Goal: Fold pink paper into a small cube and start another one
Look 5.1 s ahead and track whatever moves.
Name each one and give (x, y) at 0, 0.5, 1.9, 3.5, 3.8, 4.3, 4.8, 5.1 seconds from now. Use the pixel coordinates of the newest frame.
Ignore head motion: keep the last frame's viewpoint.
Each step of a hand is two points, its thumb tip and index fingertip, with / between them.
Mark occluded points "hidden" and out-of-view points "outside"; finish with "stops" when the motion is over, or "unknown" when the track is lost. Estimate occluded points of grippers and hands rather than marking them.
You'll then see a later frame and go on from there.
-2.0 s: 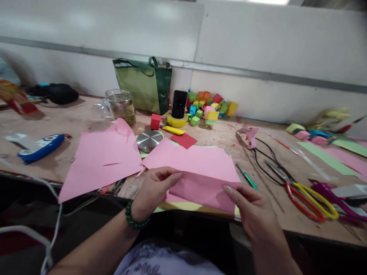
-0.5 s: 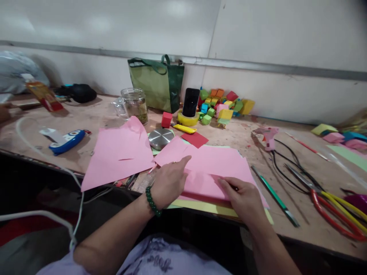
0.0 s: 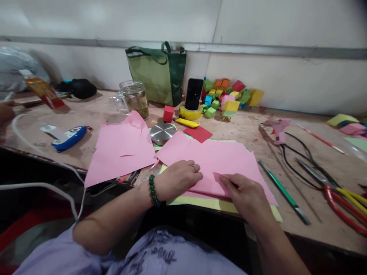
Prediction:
pink paper square: (209, 185) (207, 184) (206, 184) (205, 184) (206, 184) (204, 184) (202, 184) (201, 181)
left hand: (196, 179)/(195, 182) (190, 208)/(201, 193) (191, 224)/(199, 194) (172, 211)/(180, 194) (186, 210)/(186, 190) unknown
right hand: (220, 176)/(218, 180) (221, 177)/(218, 179) (236, 213)/(223, 202) (249, 212)/(229, 207) (237, 206)/(219, 205) unknown

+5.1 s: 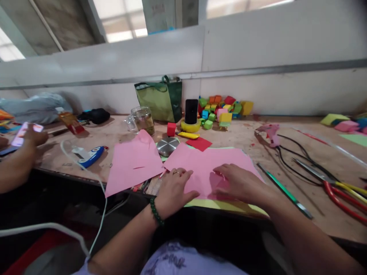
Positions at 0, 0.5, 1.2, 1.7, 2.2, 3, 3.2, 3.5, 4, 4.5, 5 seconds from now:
pink paper square: (205, 186) (202, 175) (217, 195) (218, 192) (216, 185) (216, 191) (215, 191) (214, 191) (215, 192) (215, 187) (215, 188)
left hand: (198, 193)/(193, 173) (194, 182)/(194, 158) (204, 207)/(210, 204) (193, 198)/(208, 191) (201, 185)/(195, 159) (206, 181)/(203, 171) (206, 177)/(203, 182) (208, 178)/(202, 183) (204, 176)/(198, 182) (197, 175)/(192, 181) (198, 175)/(194, 181)
right hand: (215, 188)/(214, 171) (218, 177)/(212, 180) (239, 202)/(223, 194) (237, 209)/(226, 200) (229, 187)/(231, 175) (218, 186)/(228, 192) (219, 187)/(229, 194) (220, 187)/(229, 195) (223, 187)/(229, 190) (235, 183)/(238, 185) (236, 182)/(238, 186)

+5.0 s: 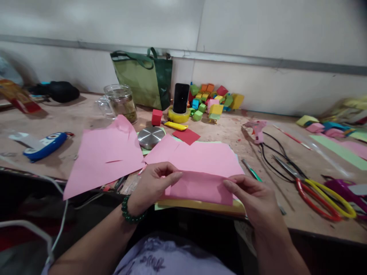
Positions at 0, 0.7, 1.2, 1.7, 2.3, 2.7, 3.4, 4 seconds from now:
left hand: (183, 174)/(177, 179) (187, 174)/(181, 179) (183, 172)/(179, 178) (179, 170)/(175, 177) (183, 181)/(186, 186) (187, 193)/(188, 192) (180, 204)/(198, 196) (179, 201)/(195, 198)
right hand: (223, 182)/(224, 185) (224, 183)/(227, 182) (221, 180)/(222, 181) (212, 177)/(214, 182) (207, 177)/(211, 184) (208, 181)/(201, 178) (210, 207)/(199, 203) (229, 213)/(214, 207)

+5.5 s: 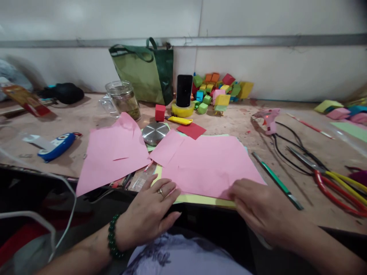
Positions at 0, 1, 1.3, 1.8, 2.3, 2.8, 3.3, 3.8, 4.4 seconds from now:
pink paper square: (204, 183) (201, 182) (215, 184) (215, 182) (209, 179) (203, 179) (199, 177) (208, 182) (208, 176)
left hand: (179, 211)/(183, 192) (180, 185)/(176, 165) (199, 182)/(192, 183) (199, 178)/(186, 183) (202, 194)/(202, 179) (200, 198)/(193, 178) (197, 198)/(191, 177) (195, 197)/(191, 176) (194, 200)/(191, 175)

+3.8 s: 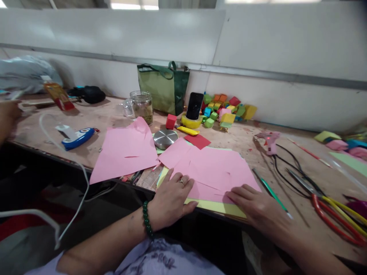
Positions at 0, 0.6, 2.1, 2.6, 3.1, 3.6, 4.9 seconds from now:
pink paper square: (210, 191) (210, 184) (212, 185) (218, 198) (226, 188) (220, 186) (217, 185)
left hand: (197, 202)/(194, 183) (196, 205)/(195, 181) (201, 195)/(204, 177) (189, 194)/(208, 193) (202, 187)/(201, 179) (230, 239)/(221, 195) (201, 190)/(213, 170)
right hand: (240, 202)/(225, 199) (209, 175)/(210, 168) (234, 203)/(221, 197) (229, 213)/(226, 198) (233, 195)/(243, 179) (234, 200)/(223, 193) (222, 191)/(223, 171)

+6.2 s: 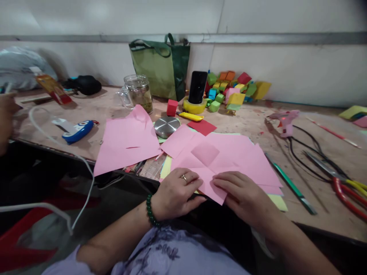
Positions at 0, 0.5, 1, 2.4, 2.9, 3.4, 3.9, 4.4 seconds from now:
left hand: (206, 198)/(204, 183) (197, 197)/(201, 185) (196, 195)/(199, 185) (195, 191)/(202, 184) (207, 203)/(203, 192) (213, 206)/(207, 190) (211, 206)/(207, 187) (203, 204)/(205, 183)
right hand: (226, 190)/(211, 184) (217, 179)/(218, 185) (214, 174)/(217, 177) (216, 175)/(217, 177) (215, 174)/(217, 177) (220, 182)/(211, 181) (242, 192)/(226, 190) (217, 191)/(205, 190)

